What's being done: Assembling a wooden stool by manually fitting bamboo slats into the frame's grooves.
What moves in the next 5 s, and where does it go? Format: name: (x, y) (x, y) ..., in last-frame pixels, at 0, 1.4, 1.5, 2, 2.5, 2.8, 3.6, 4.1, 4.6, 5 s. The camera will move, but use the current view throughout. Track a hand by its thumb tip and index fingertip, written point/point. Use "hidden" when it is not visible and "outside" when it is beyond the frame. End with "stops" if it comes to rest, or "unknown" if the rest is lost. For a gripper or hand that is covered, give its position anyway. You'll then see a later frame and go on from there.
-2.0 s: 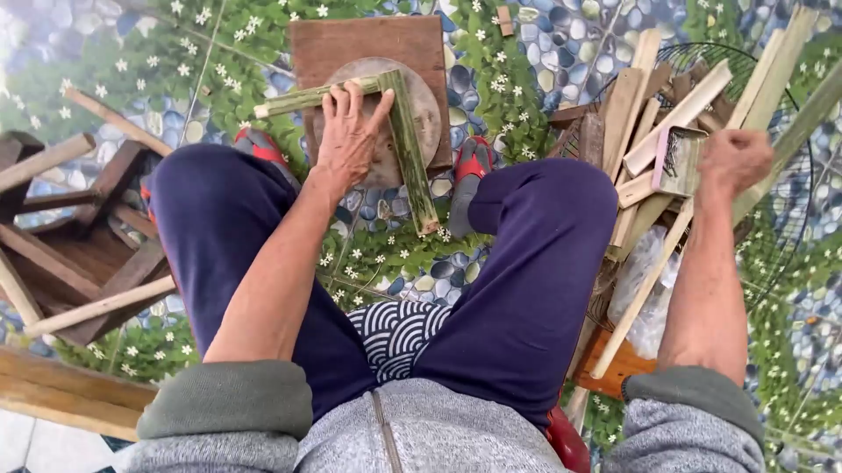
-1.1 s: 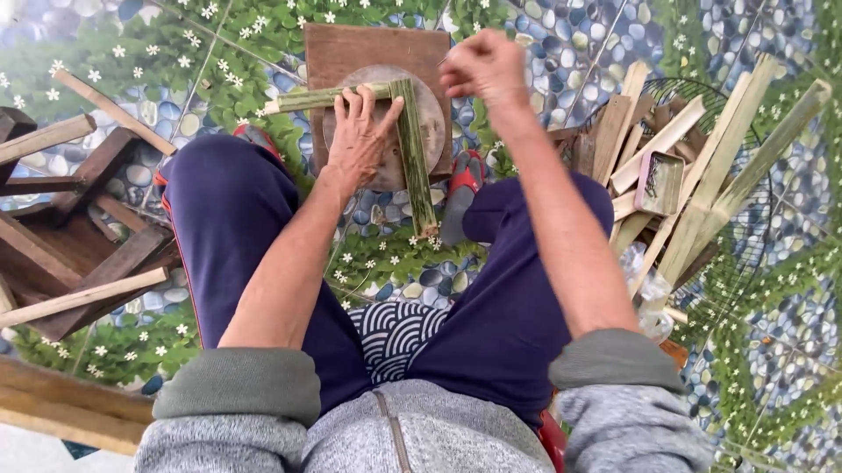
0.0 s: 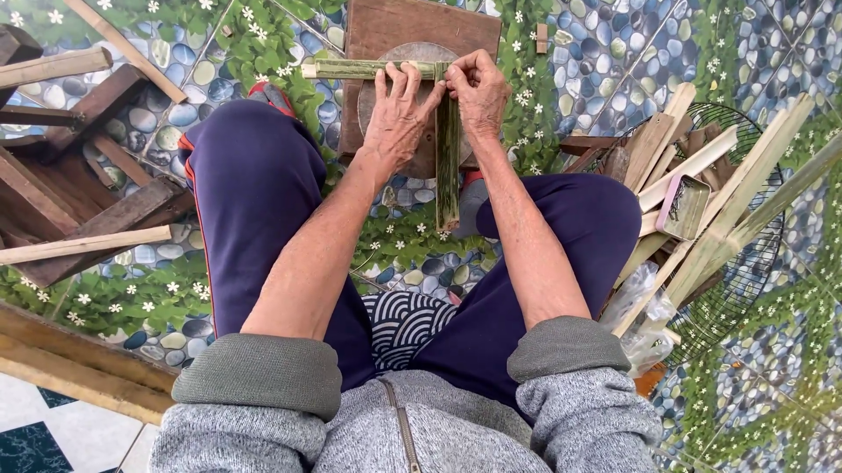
left hand: (417, 127)/(444, 78) (425, 86)/(422, 64) (424, 87)/(422, 63) (427, 81)/(432, 61) (422, 80)/(432, 61) (423, 79)/(428, 60) (423, 81)/(420, 65) (427, 77)/(437, 44) (425, 74)/(433, 56) (428, 78)/(427, 58)
right hand: (452, 67)/(454, 74) (449, 65)/(452, 74) (449, 63)/(451, 73) (450, 63)/(453, 72) (455, 67)/(456, 72) (445, 111)/(447, 113) (449, 98)/(448, 101) (447, 102)/(449, 103) (443, 105)/(447, 101) (440, 103)/(442, 102)

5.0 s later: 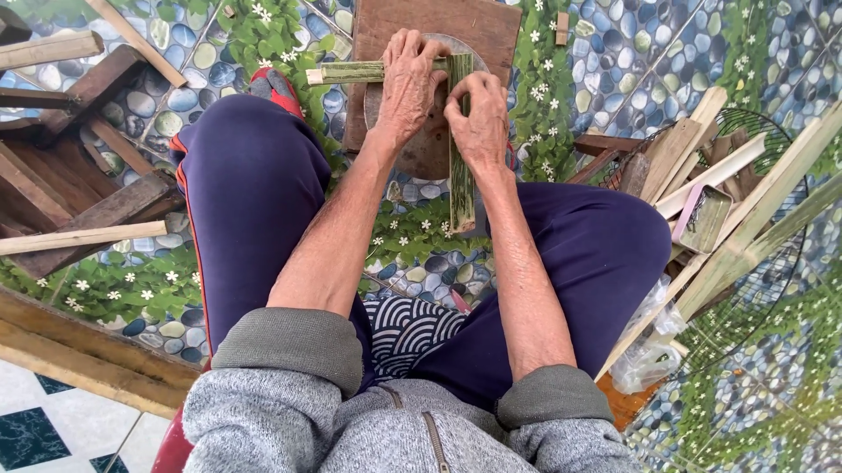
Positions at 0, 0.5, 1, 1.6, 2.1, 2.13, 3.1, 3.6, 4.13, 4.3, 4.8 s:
left hand: (441, 74)/(443, 53) (443, 73)/(444, 52) (444, 73)/(441, 53) (446, 150)/(415, 86) (460, 135)/(439, 58) (460, 135)/(439, 58) (462, 127)/(446, 62) stops
right hand: (454, 103)/(456, 102) (466, 59)/(469, 67) (464, 59)/(467, 66) (491, 103)/(491, 108) (526, 99)/(526, 105) (526, 98)/(526, 105) (531, 81)/(532, 81) (524, 86)/(525, 86) stops

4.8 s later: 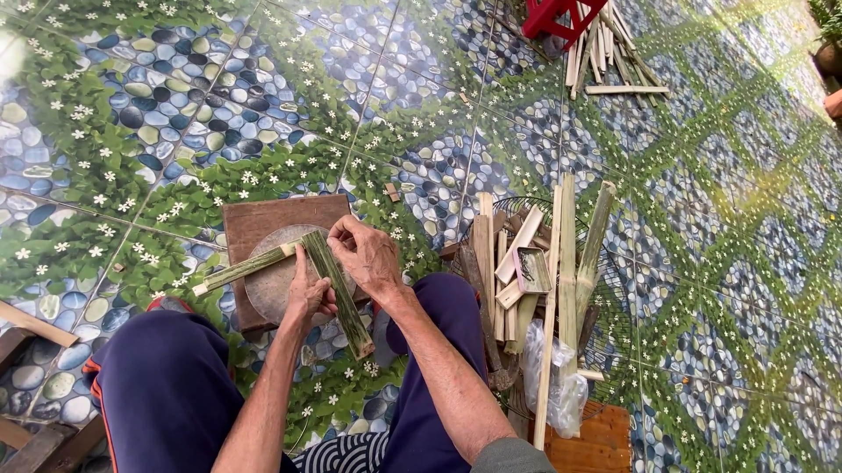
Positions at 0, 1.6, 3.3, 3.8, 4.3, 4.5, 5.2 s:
left hand: (329, 281)/(298, 247) (325, 228)/(327, 221) (297, 205)/(296, 210) (323, 219)/(325, 226) (324, 218)/(320, 230) (320, 217)/(319, 226) (233, 197)/(244, 200)
right hand: (329, 243)/(332, 243) (328, 223)/(329, 224) unknown

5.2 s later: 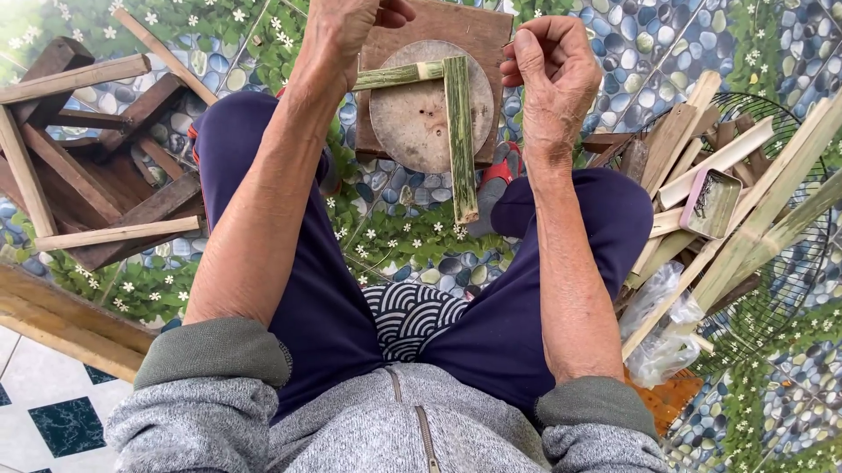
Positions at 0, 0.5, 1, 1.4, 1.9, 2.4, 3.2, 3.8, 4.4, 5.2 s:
green bamboo slat with notched ends: (389, 76) (389, 76) (389, 76) (389, 76) (389, 76) (389, 76) (389, 76) (389, 76) (389, 76) (291, 76)
plain green bamboo slat: (460, 138) (460, 138) (460, 138) (460, 138) (460, 138) (459, 141) (459, 143) (459, 143) (459, 142) (469, 120)
small metal nail: (508, 46) (492, 49) (481, 48) (486, 45) (485, 46) hidden hidden hidden hidden hidden
left hand: outside outside/(412, 5) outside/(407, 11) outside outside outside outside/(424, 2) outside/(423, 6) outside outside
right hand: (524, 34)/(524, 36) (507, 38)/(505, 39) (496, 37)/(496, 40) (500, 36)/(499, 37) (502, 36)/(501, 36) (428, 121)/(424, 130) (429, 121)/(425, 130) (425, 124)/(425, 123) (443, 99)/(445, 90) (414, 95)/(425, 73)

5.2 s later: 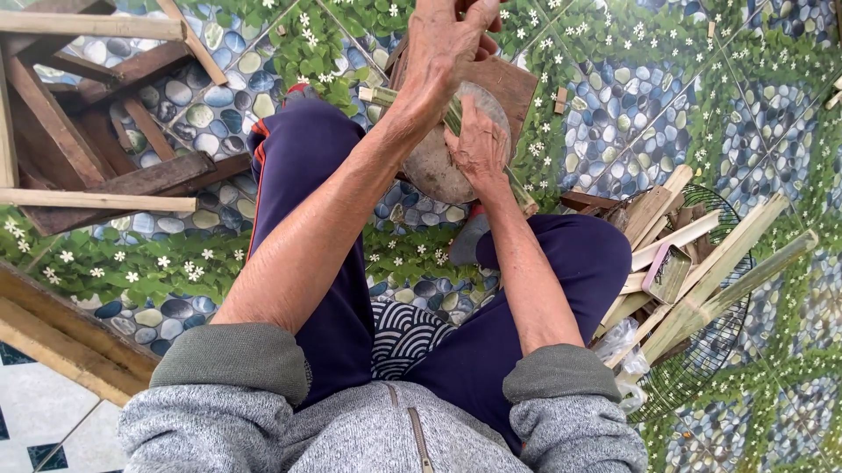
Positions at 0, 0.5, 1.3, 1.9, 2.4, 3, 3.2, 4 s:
green bamboo slat with notched ends: (387, 97) (557, 58) outside (619, 19) outside outside outside outside
plain green bamboo slat: (489, 160) (534, 176) (554, 165) (562, 152) (556, 149) (542, 150) (523, 162) (523, 171)
left hand: outside/(493, 12) (512, 32)/outside (517, 14)/outside (529, 33)/outside (526, 19)/outside outside outside (510, 5)/outside
right hand: (447, 127)/(463, 111) (513, 123)/(518, 115) (564, 99)/(559, 94) (579, 99)/(580, 98) (541, 96)/(558, 98) (554, 75)/(554, 92) (535, 79)/(524, 92) (541, 81)/(522, 85)

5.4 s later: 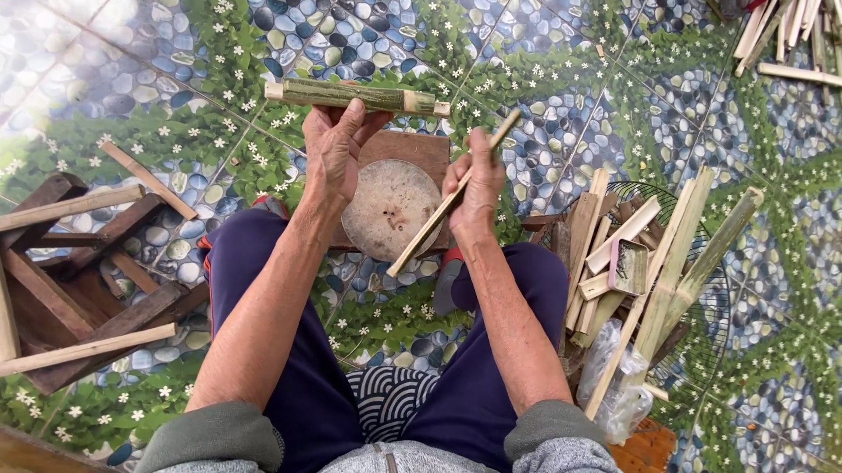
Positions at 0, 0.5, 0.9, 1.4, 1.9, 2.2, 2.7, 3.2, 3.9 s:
green bamboo slat with notched ends: (357, 99) (359, 98) (382, 105) (353, 95) (357, 93) (373, 94) (385, 114) stops
plain green bamboo slat: (455, 193) (457, 192) (459, 191) (461, 191) (443, 194) (453, 172) (477, 185) (475, 191) (476, 178)
left hand: (357, 100)/(351, 84) (364, 109)/(349, 78) (363, 101)/(360, 80) (360, 102)/(354, 83) (363, 101)/(357, 81) (370, 107)/(364, 82) (375, 128)/(376, 107) (382, 128)/(378, 108) (380, 122)/(377, 99)

